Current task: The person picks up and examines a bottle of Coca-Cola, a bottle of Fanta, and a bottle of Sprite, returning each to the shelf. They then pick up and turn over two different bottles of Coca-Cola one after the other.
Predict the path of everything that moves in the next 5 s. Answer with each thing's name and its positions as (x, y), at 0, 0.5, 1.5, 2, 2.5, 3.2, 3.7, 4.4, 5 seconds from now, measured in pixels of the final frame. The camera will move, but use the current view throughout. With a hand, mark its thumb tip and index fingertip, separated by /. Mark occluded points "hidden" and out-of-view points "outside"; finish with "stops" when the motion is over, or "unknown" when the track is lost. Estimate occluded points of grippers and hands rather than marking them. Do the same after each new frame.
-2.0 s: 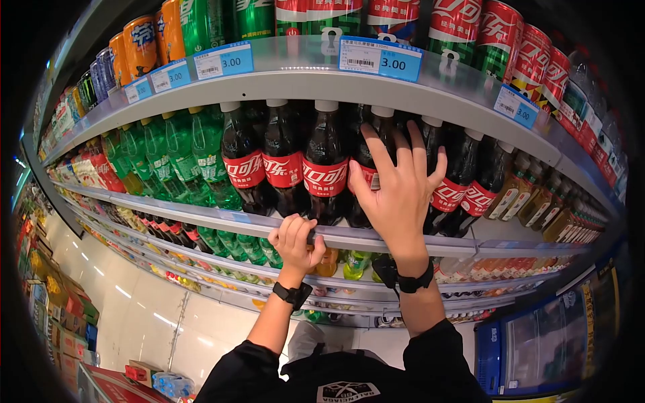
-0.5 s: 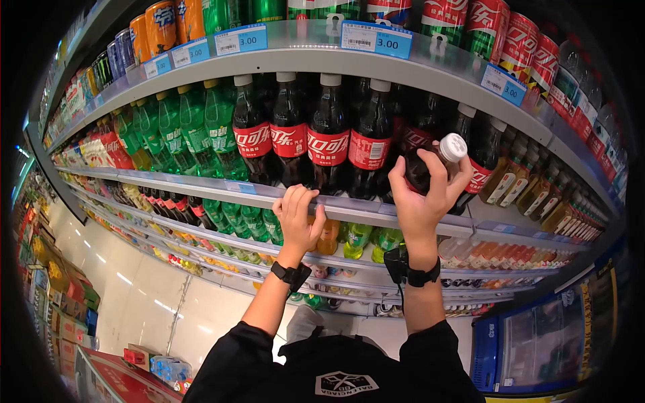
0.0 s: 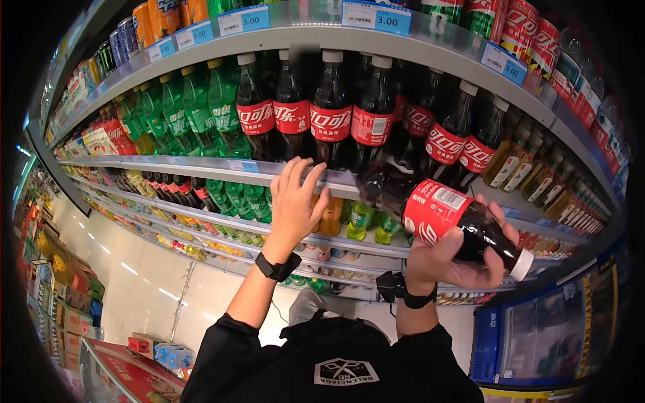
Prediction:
Coca-Cola bottle with red label and white cap: (439, 214) (405, 235) (355, 225) (352, 208) (377, 206) (390, 200) (412, 206) (415, 136) (409, 134)
left hand: (324, 191)/(320, 168) (342, 276)/(327, 223) (276, 248)/(340, 256) (293, 259)/(354, 259) (303, 243)/(374, 272) (343, 235)/(394, 248) (376, 220)/(375, 182) (349, 182)/(354, 174) (348, 184)/(351, 172)
right hand: (453, 221)/(492, 246) (468, 228)/(482, 197) (394, 204)/(367, 160) (372, 213)/(345, 175) (414, 199)/(394, 160) (425, 178)/(401, 150) (383, 213)/(435, 150) (381, 138)/(434, 118) (407, 116)/(422, 95)

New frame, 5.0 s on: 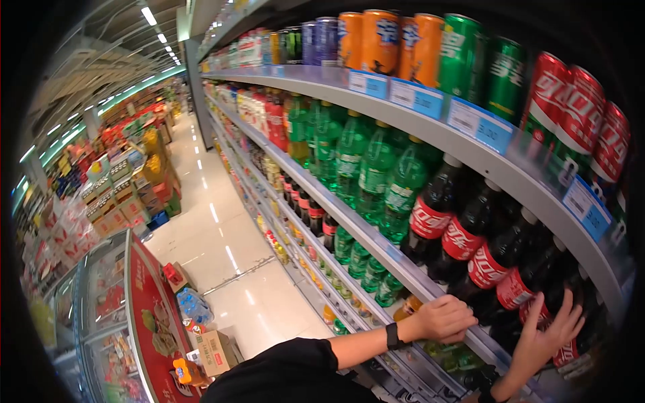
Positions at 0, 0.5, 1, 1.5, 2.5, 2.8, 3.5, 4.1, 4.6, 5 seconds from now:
Coca-Cola bottle with red label and white cap: (566, 350) (566, 343) (565, 337) (546, 399) (502, 400) (477, 400) (507, 375) (508, 377) (504, 381) (501, 396)
left hand: (464, 323)/(473, 317) (463, 324)/(473, 319) (468, 326)/(474, 321) (470, 341)/(481, 325) outside/(458, 364) (440, 374)/outside (427, 376)/outside (440, 401)/(462, 398) outside/(468, 391) outside/(485, 379)
right hand: (547, 299)/(568, 285) (566, 307)/(584, 307) (565, 322)/(588, 306) unknown

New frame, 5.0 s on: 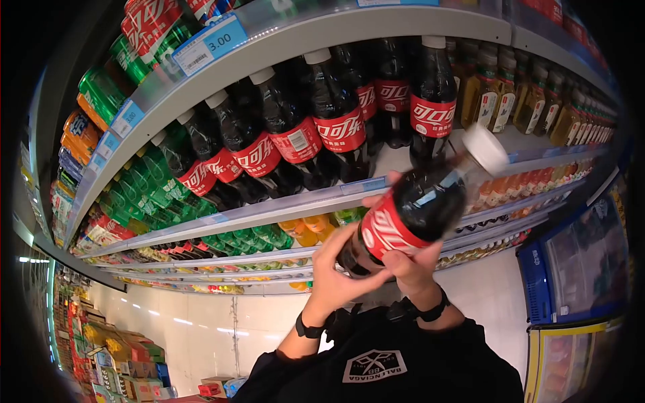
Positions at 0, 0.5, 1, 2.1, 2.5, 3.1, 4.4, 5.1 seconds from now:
Coca-Cola bottle with red label and white cap: (403, 219) (440, 220) (433, 152) (377, 122) (384, 119) stops
Coca-Cola bottle with red label and white cap: (432, 115) (432, 115) (432, 115) (432, 115) (432, 115) (434, 114) (233, 374) (229, 399)
left hand: (385, 271)/(363, 224) (324, 216)/(288, 198) (317, 202)/(312, 189) (317, 202)/(314, 190) (316, 204)/(312, 192) (316, 206)/(312, 193) outside/(269, 381) outside
right hand: (384, 255)/(418, 174) (393, 243)/(468, 188) (389, 161)/(432, 132) (364, 118)/(362, 83) (371, 119)/(362, 82) (415, 120)/(451, 94) outside/(233, 363) outside/(219, 394)

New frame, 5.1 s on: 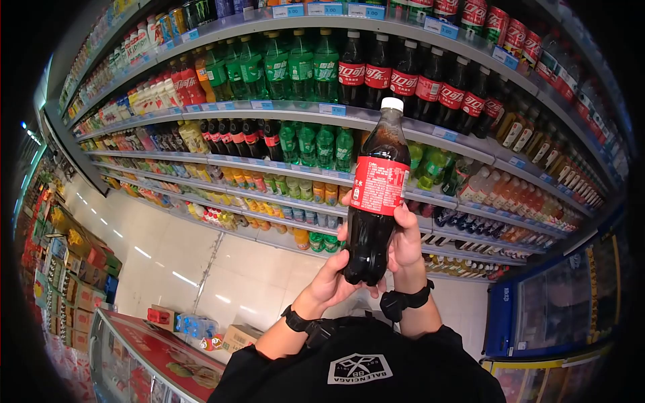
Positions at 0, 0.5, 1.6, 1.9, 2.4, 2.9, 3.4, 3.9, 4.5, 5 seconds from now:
Coca-Cola bottle with red label and white cap: (379, 189) (379, 199) (405, 212) (400, 215) (385, 204) (395, 229) (427, 201) (499, 145) (507, 135) hidden
left hand: (337, 248)/(381, 246) (354, 254)/(377, 241) (387, 254)/(397, 235) (379, 259)/(400, 234) (383, 249)/(378, 211) (400, 216)/(388, 177) (405, 237)/(424, 207) (417, 143)/(417, 130) (398, 131)/(398, 125) unknown
right hand: (398, 211)/(353, 195) (394, 199)/(379, 172) (421, 200)/(412, 166) (415, 212)/(434, 162) (383, 230)/(403, 179) (384, 237)/(407, 197) (429, 202)/(431, 171) (485, 135)/(520, 139) (499, 124)/(519, 131) unknown

